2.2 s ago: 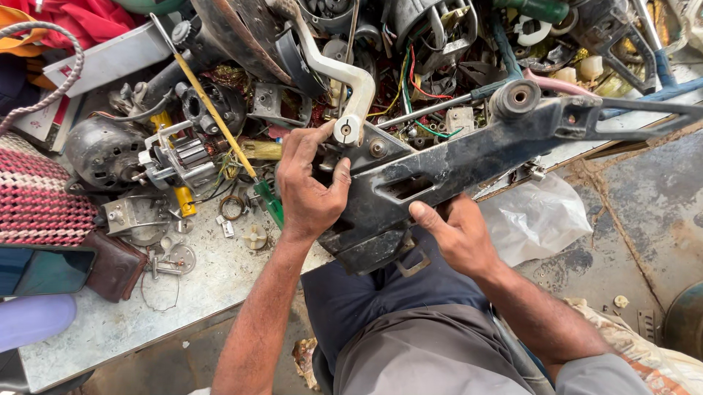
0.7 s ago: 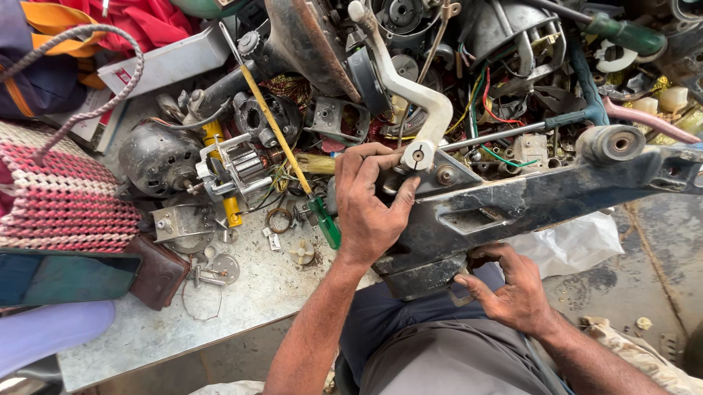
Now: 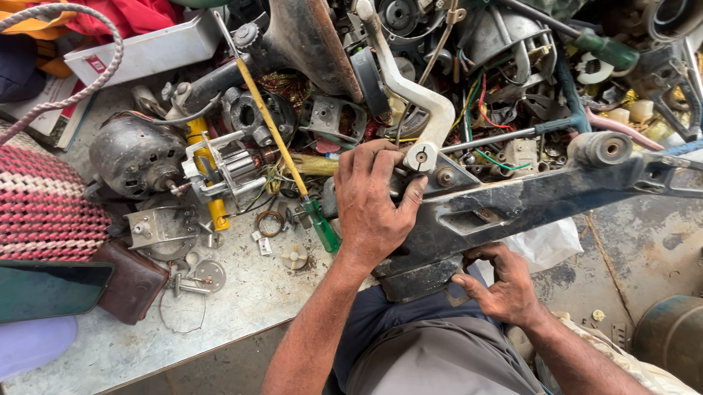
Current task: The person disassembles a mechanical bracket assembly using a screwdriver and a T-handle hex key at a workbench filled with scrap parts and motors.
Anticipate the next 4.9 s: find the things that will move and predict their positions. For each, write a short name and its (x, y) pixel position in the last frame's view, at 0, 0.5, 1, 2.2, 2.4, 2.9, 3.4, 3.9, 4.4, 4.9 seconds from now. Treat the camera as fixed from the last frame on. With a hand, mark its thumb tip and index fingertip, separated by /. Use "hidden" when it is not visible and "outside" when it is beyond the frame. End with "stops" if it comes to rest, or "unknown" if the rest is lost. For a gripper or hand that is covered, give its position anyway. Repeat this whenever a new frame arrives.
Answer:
black metal bracket assembly with silver lever: (505, 205) (501, 206) (504, 206) (496, 205) (502, 210) (500, 214) (496, 222) (498, 221) (497, 219) (506, 220)
T-handle socket wrench with teal grip: (523, 133) (523, 133) (523, 133) (523, 133) (523, 133) (539, 132) (540, 136) (622, 131) hidden hidden
long screwdriver with dark green handle: (560, 26) (560, 26) (560, 26) (560, 26) (560, 26) (560, 26) (560, 26) (577, 23) (609, 57) (609, 57)
left hand: (426, 183)/(406, 159) (429, 188)/(405, 161) (432, 180)/(410, 163) (442, 177)/(403, 143) (439, 183)/(407, 143) (427, 178)/(407, 141) (417, 180)/(412, 146) (420, 179)/(412, 143) (425, 185)/(405, 143) (432, 244)/(415, 147)
right hand: (456, 281)/(472, 253) (462, 289)/(475, 256) (611, 260)/(632, 251) (596, 141)/(589, 103) (569, 155)/(556, 112) (588, 133)/(596, 112) (606, 121)/(602, 111) outside unknown

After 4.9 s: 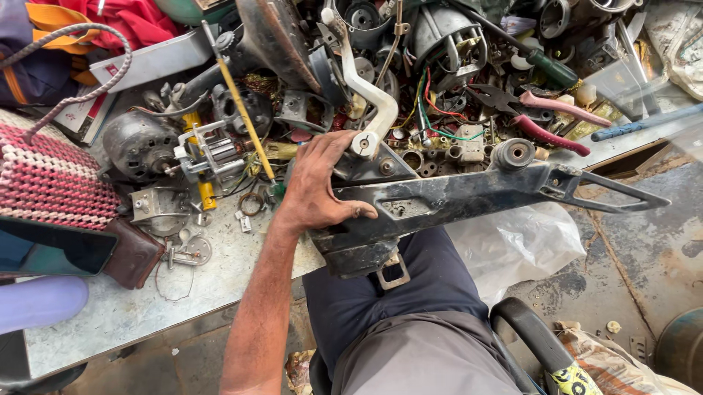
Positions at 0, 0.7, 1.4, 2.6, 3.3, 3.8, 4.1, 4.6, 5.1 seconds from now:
black metal bracket assembly with silver lever: (442, 196) (440, 205) (439, 207) (447, 209) (449, 212) (444, 204) (447, 203) (438, 191) (447, 193)
T-handle socket wrench with teal grip: hidden (516, 234) (515, 232) (514, 225) (531, 237) (515, 233) (514, 235) (504, 226) (510, 225)
left hand: (377, 221)/(357, 131) (325, 178)/(351, 138) (335, 181)/(353, 142) (379, 138)/(378, 133) (377, 141)/(379, 137) (365, 153)/(374, 116) (365, 154)/(374, 115) (433, 198)/(420, 155) (432, 186)/(428, 176)
right hand: (702, 264)/(685, 253) (607, 277)/(583, 274) (605, 267)/(575, 264) (592, 234)/(605, 249) (611, 274)/(624, 282) (572, 275)/(584, 257) (574, 270)/(573, 258) (570, 253)/(585, 250) (612, 266)/(607, 246)

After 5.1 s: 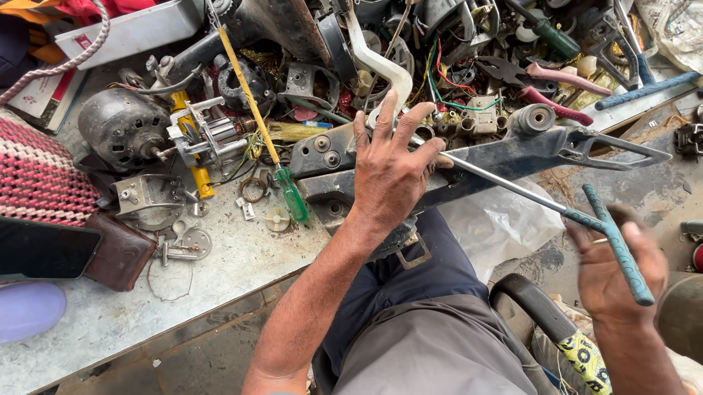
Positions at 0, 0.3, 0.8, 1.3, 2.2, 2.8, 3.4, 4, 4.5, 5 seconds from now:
black metal bracket assembly with silver lever: (461, 168) (462, 168) (471, 177) (473, 182) (463, 184) stops
T-handle socket wrench with teal grip: (527, 194) (527, 197) (536, 202) (528, 217) (561, 228) (532, 205) (534, 195) (542, 195) (527, 197) (528, 202)
left hand: (445, 162)/(441, 152) (446, 163)/(440, 153) (376, 128)/(381, 113) (379, 133)/(384, 119) (417, 171)/(395, 105) (420, 171)/(394, 110) (413, 162)/(393, 109) (411, 161)/(394, 109) (417, 159)/(398, 104) (414, 159)/(400, 104)
right hand: (624, 226)/(615, 209) (623, 213)/(564, 206) (620, 223)/(588, 219) (588, 241)/(591, 230) (676, 254)/(691, 256) (627, 218)/(648, 218) (635, 201)/(645, 194) (649, 201)/(668, 204) (610, 198)/(637, 192) (632, 208)/(653, 211)

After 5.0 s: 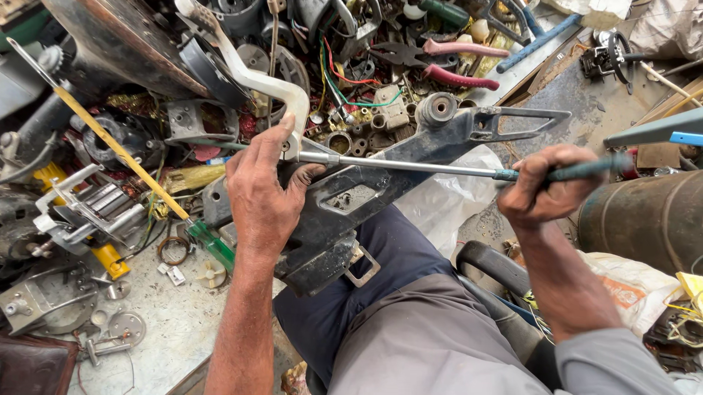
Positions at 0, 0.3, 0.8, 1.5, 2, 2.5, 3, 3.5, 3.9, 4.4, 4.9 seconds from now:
T-handle socket wrench with teal grip: (450, 170) (450, 165) (449, 166) (453, 182) (463, 166) (450, 151) (454, 151) (451, 159) (463, 160) (459, 171) (448, 178)
left hand: (326, 167)/(289, 117) (323, 165)/(288, 117) (323, 166)/(288, 117) (324, 170)/(286, 117) (323, 166)/(286, 113) (310, 159)/(281, 115) (305, 166)/(282, 118) (303, 169)/(283, 121) (297, 172)/(284, 122) stops
right hand: (536, 149)/(554, 145) (535, 181)/(572, 154) (632, 184)/(560, 179) (583, 253)/(536, 244) (584, 238)/(543, 224) (562, 189)/(580, 114) (549, 145)/(563, 112) (530, 137)/(538, 111) (554, 137)/(568, 123) (524, 184)/(549, 162) (509, 203)/(479, 176)

